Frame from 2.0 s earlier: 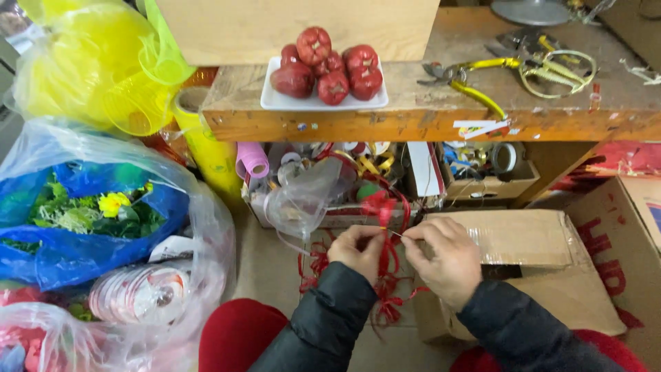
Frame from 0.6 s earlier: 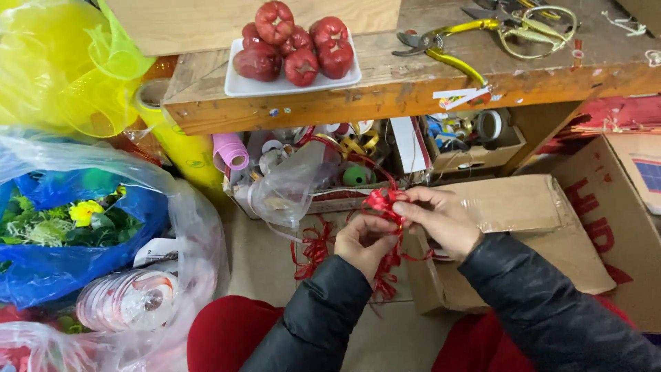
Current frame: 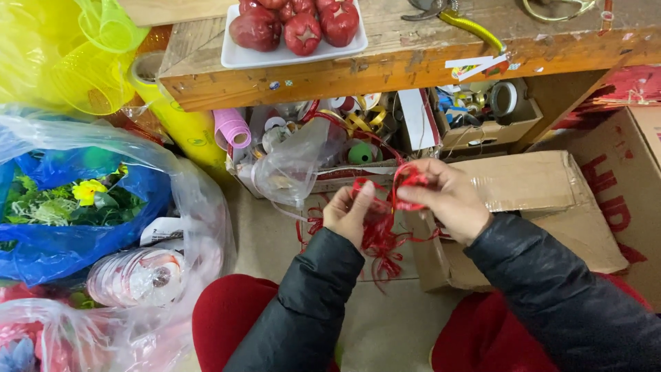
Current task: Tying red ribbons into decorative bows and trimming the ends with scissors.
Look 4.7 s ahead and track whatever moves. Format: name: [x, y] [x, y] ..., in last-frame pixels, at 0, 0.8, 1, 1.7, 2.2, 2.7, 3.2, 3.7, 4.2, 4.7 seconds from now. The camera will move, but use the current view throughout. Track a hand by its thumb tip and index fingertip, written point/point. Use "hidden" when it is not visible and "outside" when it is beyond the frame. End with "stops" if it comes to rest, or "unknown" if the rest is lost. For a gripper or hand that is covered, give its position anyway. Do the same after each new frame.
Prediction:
red ribbon bow: [390, 198] [373, 194] [381, 188] [385, 192] [395, 197] [396, 199] [390, 202] [398, 200] [401, 199] [399, 208]
left hand: [380, 182]/[377, 197] [376, 190]/[369, 191] [385, 197]/[380, 188] [398, 207]/[386, 195] [391, 209]/[391, 205] [388, 200]/[380, 203] [396, 213]/[387, 201] [402, 210]/[393, 194] [400, 208]/[394, 199] [398, 210]/[399, 207]
right hand: [394, 193]/[401, 174] [384, 216]/[391, 171] [399, 194]/[391, 183] [396, 202]/[393, 186] [392, 197]/[395, 191] [394, 188]/[398, 183] [390, 216]/[387, 193] [392, 201]/[403, 200] [398, 200]/[404, 199] [400, 211]/[398, 206]

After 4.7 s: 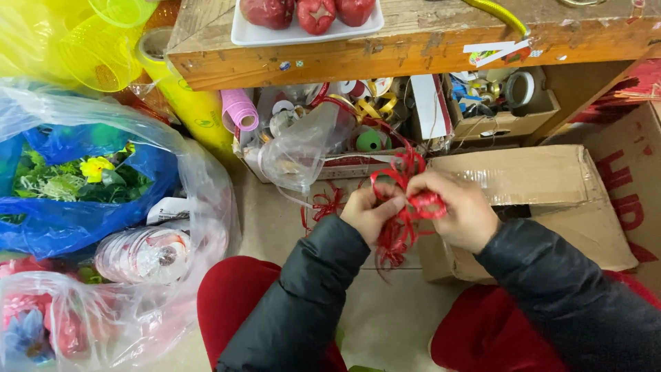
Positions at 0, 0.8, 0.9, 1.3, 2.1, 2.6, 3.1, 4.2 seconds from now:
red ribbon bow: [407, 196] [401, 190] [397, 185] [407, 188] [406, 198] [422, 183] [404, 196] [425, 173]
left hand: [406, 200]/[407, 196] [395, 187]/[390, 183] [391, 186]/[387, 184] [402, 189]/[395, 182] [393, 185]/[389, 186] [398, 186]/[390, 184] [396, 194]/[390, 192] [384, 198]/[388, 187]
right hand: [409, 200]/[407, 195] [420, 185]/[420, 177] [421, 181]/[420, 173] [412, 183]/[413, 177] [411, 201]/[410, 169] [421, 177]/[422, 175] [402, 206]/[400, 193] [445, 153]/[441, 149]

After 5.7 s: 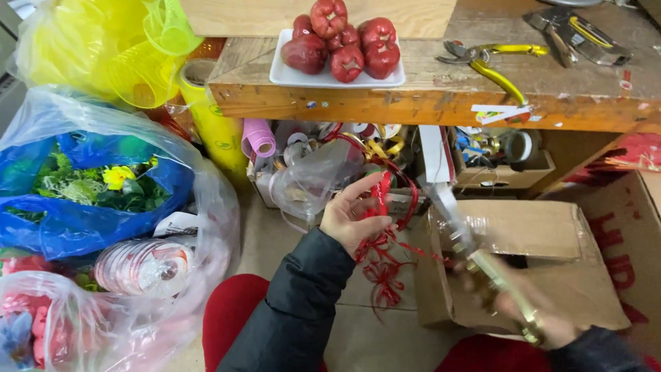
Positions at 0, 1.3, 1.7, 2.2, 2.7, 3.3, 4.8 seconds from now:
gold-handled scissors: [480, 263] [452, 265] [612, 76] [578, 49] [596, 85] stops
red ribbon bow: hidden hidden [376, 220] [370, 216] [366, 217] [365, 211] [437, 210]
left hand: [387, 221]/[378, 178] [396, 235]/[385, 186] [382, 226]/[378, 205] [372, 218]/[371, 204] [369, 219]/[368, 205] [368, 206]/[362, 192] [411, 227]/[415, 228]
right hand: [490, 254]/[460, 267] [461, 296]/[446, 276] [595, 96]/[613, 113] [566, 48]/[580, 43] [443, 74]/[447, 71] [435, 206]/[432, 210] [487, 177]/[483, 180]

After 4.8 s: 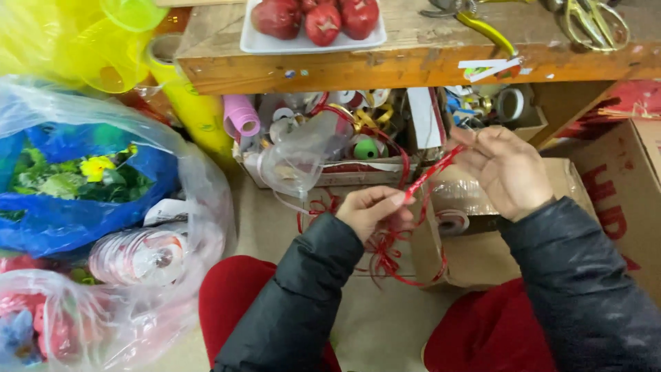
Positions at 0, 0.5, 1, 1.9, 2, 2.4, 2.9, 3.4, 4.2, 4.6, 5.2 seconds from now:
red ribbon bow: [429, 176] [401, 189] [415, 183] [398, 178] [397, 178] [398, 178] [405, 179] [409, 182] [415, 187] [430, 173] [638, 111]
thin gold wire tie: hidden [436, 166] [454, 159] [431, 185] [412, 192] [405, 192] [401, 196] hidden hidden hidden hidden
left hand: [403, 195]/[408, 196] [398, 196]/[403, 195] [400, 206]/[400, 199] [395, 191]/[393, 188] [394, 190]/[393, 187] [394, 189]/[392, 185] [391, 190]/[391, 185] [388, 189]/[389, 181] [398, 194]/[405, 188] [425, 219]/[410, 192] [414, 261]/[409, 252]
right hand: [479, 137]/[475, 141] [438, 168]/[432, 175] [458, 158]/[451, 164] [443, 178]/[441, 181] [426, 192]/[425, 190] [418, 192]/[417, 192] [411, 198]/[411, 199] [409, 201]/[407, 203] [399, 198]/[402, 194] [418, 173]/[424, 167] [636, 104]/[643, 105]

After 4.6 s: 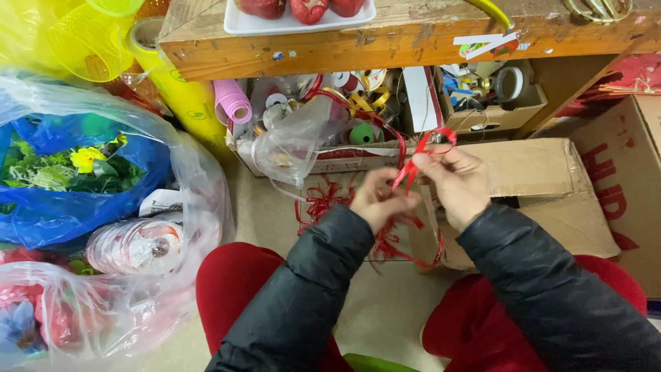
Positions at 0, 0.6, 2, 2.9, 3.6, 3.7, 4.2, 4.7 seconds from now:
red ribbon bow: [421, 155] [636, 82] [409, 278] [408, 261] [389, 275] [387, 267] [395, 247] [399, 189]
left hand: [417, 201]/[402, 175] [404, 243]/[400, 235] [381, 168]/[378, 164] [415, 193]/[414, 198] [412, 203]/[396, 182] [396, 186]/[380, 189] [401, 199]/[409, 219] [379, 176]/[381, 174]
right hand: [410, 155]/[415, 149] [636, 76]/[643, 78] [425, 289]/[417, 291] [399, 283]/[396, 279] [378, 299]/[372, 291] [376, 289]/[370, 282] [378, 265]/[375, 263] [403, 190]/[405, 190]

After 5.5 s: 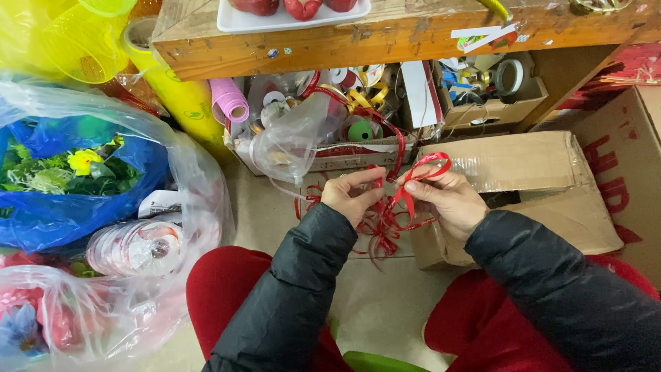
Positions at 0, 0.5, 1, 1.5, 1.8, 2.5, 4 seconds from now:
red ribbon bow: [408, 184] [408, 184] [408, 184] [403, 182] [407, 186] [426, 192] [417, 186]
left hand: [383, 188]/[379, 168] [384, 192]/[382, 168] [385, 190]/[388, 165] [392, 197]/[392, 170] [392, 203]/[399, 171] [400, 190]/[386, 170] [396, 194]/[398, 174]
right hand: [404, 182]/[400, 178] [400, 185]/[397, 184] [398, 190]/[397, 186] [389, 188]/[393, 181] [385, 189]/[388, 184] [410, 201]/[407, 195] [405, 192]/[406, 184]

